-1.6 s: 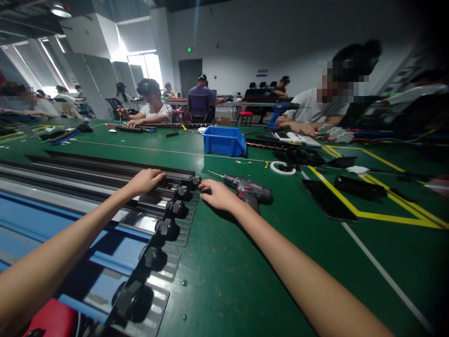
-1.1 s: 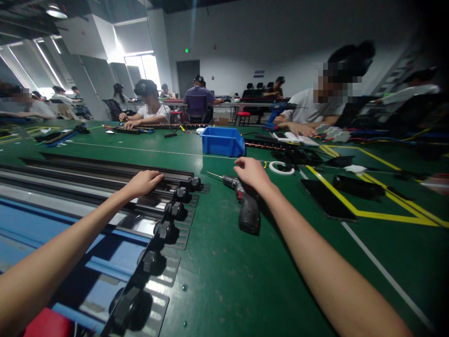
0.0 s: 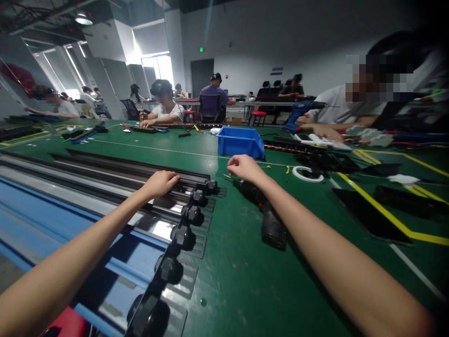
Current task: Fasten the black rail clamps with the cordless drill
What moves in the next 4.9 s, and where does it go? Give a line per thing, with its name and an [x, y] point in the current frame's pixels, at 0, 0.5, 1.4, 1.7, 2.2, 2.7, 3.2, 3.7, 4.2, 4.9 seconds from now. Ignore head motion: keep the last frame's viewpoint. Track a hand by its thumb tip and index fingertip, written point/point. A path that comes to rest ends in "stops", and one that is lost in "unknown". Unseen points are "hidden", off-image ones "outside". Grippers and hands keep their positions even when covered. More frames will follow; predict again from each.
right hand: [230, 168]/[228, 168] [226, 174]/[221, 167] [225, 176]/[222, 176] [225, 176]/[223, 177] [224, 176]/[223, 177] [223, 163]/[221, 163] [225, 279]/[219, 279] [224, 287]/[223, 292] outside/[208, 309] outside/[205, 307]

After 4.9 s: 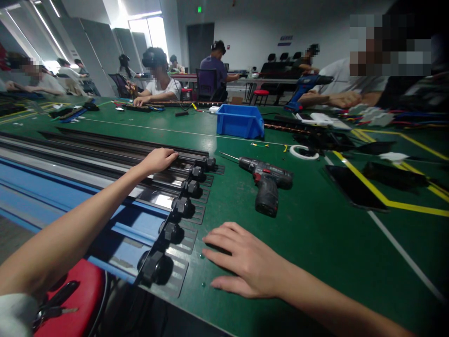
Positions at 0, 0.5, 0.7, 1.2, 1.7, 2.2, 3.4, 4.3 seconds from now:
black and red cordless drill: [267, 178] [267, 178] [267, 178] [267, 178] [267, 178] [267, 178] [288, 172] [303, 176]
right hand: [214, 286]/[204, 257] [214, 286]/[204, 255] [218, 262]/[208, 244] [224, 243]/[215, 237] [227, 240]/[217, 234] [292, 170]/[299, 184] [292, 183]/[287, 190] [323, 165]/[288, 171]

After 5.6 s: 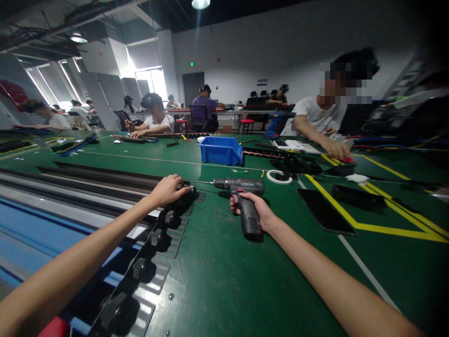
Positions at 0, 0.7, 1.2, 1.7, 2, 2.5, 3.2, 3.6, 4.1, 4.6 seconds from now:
left hand: [189, 187]/[185, 186] [188, 191]/[182, 195] [187, 193]/[182, 194] [187, 193]/[181, 194] [187, 193]/[181, 195] [188, 193]/[182, 196] [188, 193]/[182, 194] [187, 193]/[176, 194] stops
right hand: [239, 195]/[234, 197] [236, 195]/[231, 198] [237, 196]/[232, 197] [236, 196]/[231, 196] [236, 196]/[231, 197] [231, 197]/[228, 198] [229, 195]/[229, 200] stops

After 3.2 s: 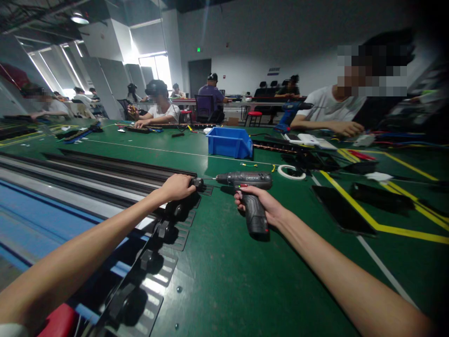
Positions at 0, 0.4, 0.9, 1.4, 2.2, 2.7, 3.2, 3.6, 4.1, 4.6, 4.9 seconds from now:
black and red cordless drill: [250, 190] [250, 190] [249, 190] [249, 190] [263, 193] [331, 215] [322, 213] [324, 215] [285, 218] [277, 224] [277, 224]
left hand: [196, 185]/[189, 186] [195, 185]/[183, 186] [195, 184]/[185, 185] [194, 185]/[185, 185] [194, 185]/[187, 185] [194, 185]/[187, 186] [194, 186]/[186, 187] [194, 186]/[187, 187] [202, 185]/[199, 179] [207, 196]/[211, 188] [208, 196]/[210, 193]
right hand: [240, 189]/[240, 195] [241, 190]/[239, 195] [239, 189]/[239, 193] [238, 188]/[238, 192] [253, 188]/[251, 191] [322, 204]/[318, 202] [315, 202]/[309, 202] [315, 204]/[310, 202] [281, 213]/[276, 215] [272, 221]/[262, 227] [271, 221]/[261, 229]

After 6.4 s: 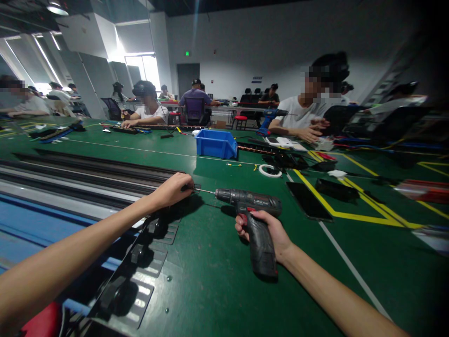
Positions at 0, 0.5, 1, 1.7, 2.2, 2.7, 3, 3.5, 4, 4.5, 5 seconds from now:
black and red cordless drill: [254, 213] [243, 200] [237, 197] [237, 201] [236, 199] stops
left hand: [191, 190]/[192, 190] [176, 166]/[176, 166] [173, 183]/[183, 176] [175, 184]/[184, 179] stops
right hand: [250, 212]/[244, 218] [239, 200]/[234, 205] [233, 196]/[228, 200] [233, 199]/[228, 204] [231, 199]/[226, 204] [229, 197]/[224, 205] stops

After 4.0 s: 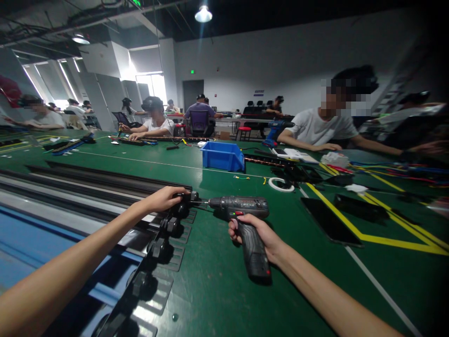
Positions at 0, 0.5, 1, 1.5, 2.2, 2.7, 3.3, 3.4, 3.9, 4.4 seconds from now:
left hand: [181, 199]/[191, 194] [182, 199]/[192, 194] [181, 199]/[193, 194] [181, 200]/[191, 191] [181, 199]/[189, 192] [178, 189]/[174, 195] [173, 188]/[168, 196] stops
right hand: [237, 217]/[235, 226] [237, 216]/[236, 227] [237, 216]/[235, 224] [236, 218]/[235, 225] [235, 218]/[232, 224] [246, 213]/[239, 215] [247, 206]/[238, 209] [245, 209]/[237, 209] [248, 206]/[238, 210] [247, 209]/[253, 230]

